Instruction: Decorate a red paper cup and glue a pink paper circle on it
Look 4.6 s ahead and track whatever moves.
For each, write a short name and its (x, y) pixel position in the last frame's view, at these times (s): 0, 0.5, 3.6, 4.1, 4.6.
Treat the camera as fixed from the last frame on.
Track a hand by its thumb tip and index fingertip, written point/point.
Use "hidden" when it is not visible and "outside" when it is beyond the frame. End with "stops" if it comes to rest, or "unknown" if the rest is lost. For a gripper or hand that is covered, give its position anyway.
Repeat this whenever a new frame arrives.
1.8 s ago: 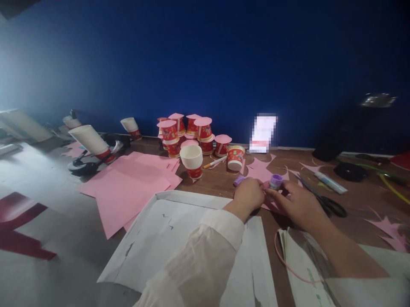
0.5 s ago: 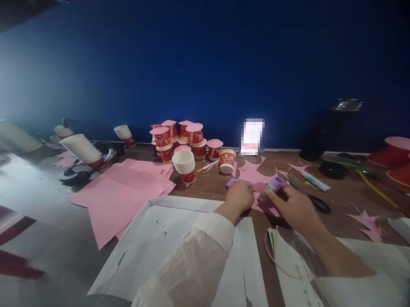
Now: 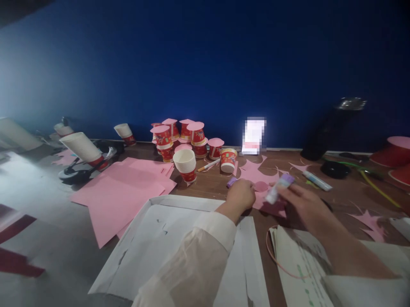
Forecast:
purple and white glue stick: (279, 188) (347, 184) (332, 194) stops
left hand: (253, 189)/(255, 194) (254, 188)/(255, 194) (262, 184)/(266, 188) (268, 188)/(265, 188) (269, 191)/(266, 190)
right hand: (279, 184)/(279, 187) (338, 180)/(349, 183) unknown

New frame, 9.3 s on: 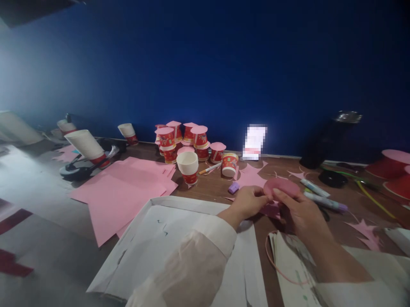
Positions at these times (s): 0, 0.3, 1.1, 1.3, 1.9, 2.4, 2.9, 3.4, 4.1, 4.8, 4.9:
large pink paper circle: (282, 189) (283, 191) (281, 184) (279, 185) (274, 178) (282, 178) (276, 183) (268, 174) (285, 185) stops
left hand: (272, 198)/(271, 200) (273, 199)/(272, 199) (271, 199)/(273, 197) (267, 192)/(270, 197) (264, 187)/(268, 192) (266, 185)/(271, 184) (264, 183)/(267, 181) (259, 179)/(263, 178) (270, 190)/(275, 191) stops

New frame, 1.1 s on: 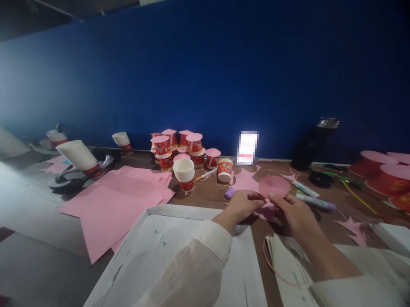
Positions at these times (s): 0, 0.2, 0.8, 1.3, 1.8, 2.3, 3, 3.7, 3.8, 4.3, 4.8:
large pink paper circle: (274, 187) (273, 188) (267, 182) (274, 181) (269, 186) (261, 178) (277, 188) (275, 187) stops
left hand: (266, 202)/(267, 201) (262, 196)/(265, 200) (258, 191)/(263, 195) (260, 189)/(264, 187) (258, 187)/(261, 185) (253, 183)/(257, 182) (264, 194)/(268, 194) (263, 193)/(266, 195) stops

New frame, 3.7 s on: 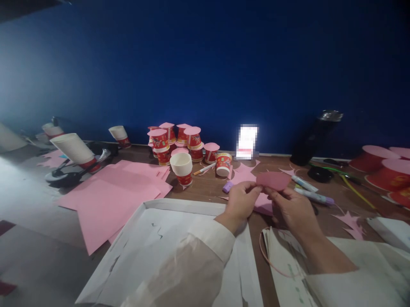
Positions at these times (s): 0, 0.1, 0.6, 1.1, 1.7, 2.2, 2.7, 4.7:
purple and white glue stick: (314, 196) (314, 196) (314, 196) (314, 196) (314, 196) (314, 196) (314, 196) (322, 179)
large pink paper circle: (274, 181) (274, 181) (273, 181) (271, 180) (275, 185) (264, 188) (273, 188) hidden
red patterned paper cup: (223, 165) (223, 165) (223, 165) (223, 165) (223, 165) (223, 165) (227, 161) (258, 192)
left hand: (261, 187)/(263, 189) (261, 187)/(263, 189) (261, 187)/(263, 189) (259, 187)/(262, 189) (269, 193)/(266, 194) (255, 188)/(261, 188) (224, 167)/(230, 153) (270, 206)/(255, 193)
right hand: (264, 186)/(267, 195) (264, 185)/(268, 196) (266, 186)/(266, 194) (258, 189)/(262, 190) (268, 185)/(269, 189) (284, 179)/(271, 181) (277, 184)/(278, 179) (321, 177)/(319, 176)

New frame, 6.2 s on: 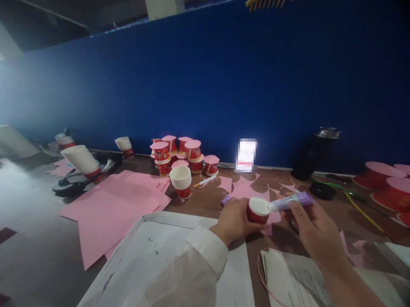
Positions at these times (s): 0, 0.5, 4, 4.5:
left hand: (270, 229)/(255, 210) (268, 228)/(253, 208) (273, 231)/(259, 193) (272, 234)/(258, 191)
right hand: (290, 200)/(286, 203) (289, 197)/(285, 197) (290, 198)/(288, 189) (293, 198)/(288, 189)

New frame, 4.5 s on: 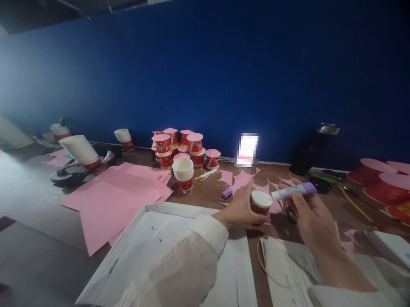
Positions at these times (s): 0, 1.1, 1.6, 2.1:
purple and white glue stick: (293, 192) (301, 191) (285, 198) (275, 194)
left hand: (271, 223)/(259, 183) (277, 220)/(257, 180) (285, 210)/(266, 184) (273, 197)/(266, 188)
right hand: (293, 189)/(288, 182) (300, 188)/(295, 185) (293, 200)/(287, 186) (290, 196)/(288, 184)

